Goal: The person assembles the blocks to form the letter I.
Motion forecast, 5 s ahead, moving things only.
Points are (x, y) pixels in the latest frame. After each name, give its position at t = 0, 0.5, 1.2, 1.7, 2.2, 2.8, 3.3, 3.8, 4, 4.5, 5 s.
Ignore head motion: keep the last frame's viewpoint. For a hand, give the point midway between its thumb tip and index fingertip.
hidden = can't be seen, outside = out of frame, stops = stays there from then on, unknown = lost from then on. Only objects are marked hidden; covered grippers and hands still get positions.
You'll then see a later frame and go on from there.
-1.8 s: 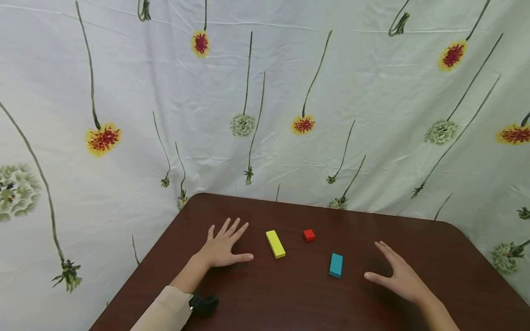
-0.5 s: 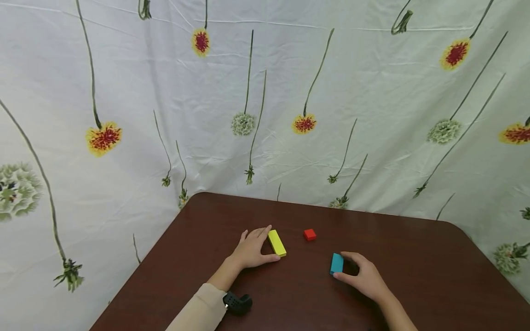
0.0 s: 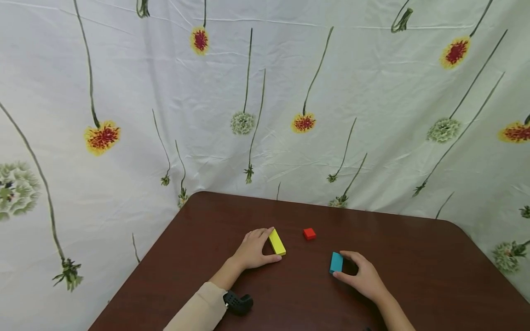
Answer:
long yellow block: (277, 242) (277, 242) (278, 244) (281, 247) (290, 254) (300, 264) (307, 271) (307, 278) (307, 282) stops
left hand: (267, 241) (267, 242) (268, 245) (271, 247) (280, 256) (290, 265) (296, 271) (297, 278) (297, 283) stops

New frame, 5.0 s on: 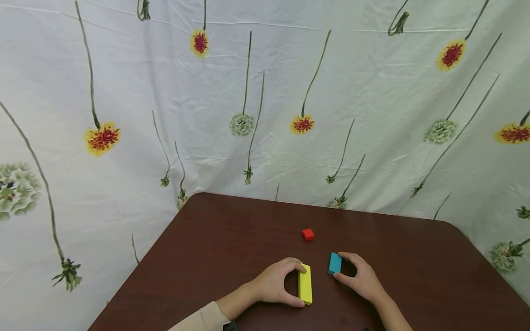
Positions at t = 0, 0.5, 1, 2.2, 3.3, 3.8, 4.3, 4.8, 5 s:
blue rectangular block: (335, 264) (335, 264) (335, 264) (332, 267) (324, 280) (320, 291) (319, 302) (311, 316) (308, 319)
right hand: (324, 261) (324, 261) (324, 261) (322, 264) (313, 277) (309, 287) (308, 298) (302, 312) (300, 315)

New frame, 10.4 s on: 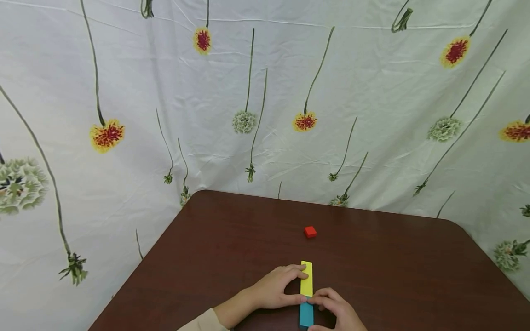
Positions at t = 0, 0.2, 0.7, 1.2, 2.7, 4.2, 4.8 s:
small red block: (311, 232) (311, 232) (311, 232) (311, 232) (310, 232) (306, 241) (307, 247)
right hand: (297, 312) (297, 312) (298, 299) (303, 264) (302, 230) (298, 242) (299, 247)

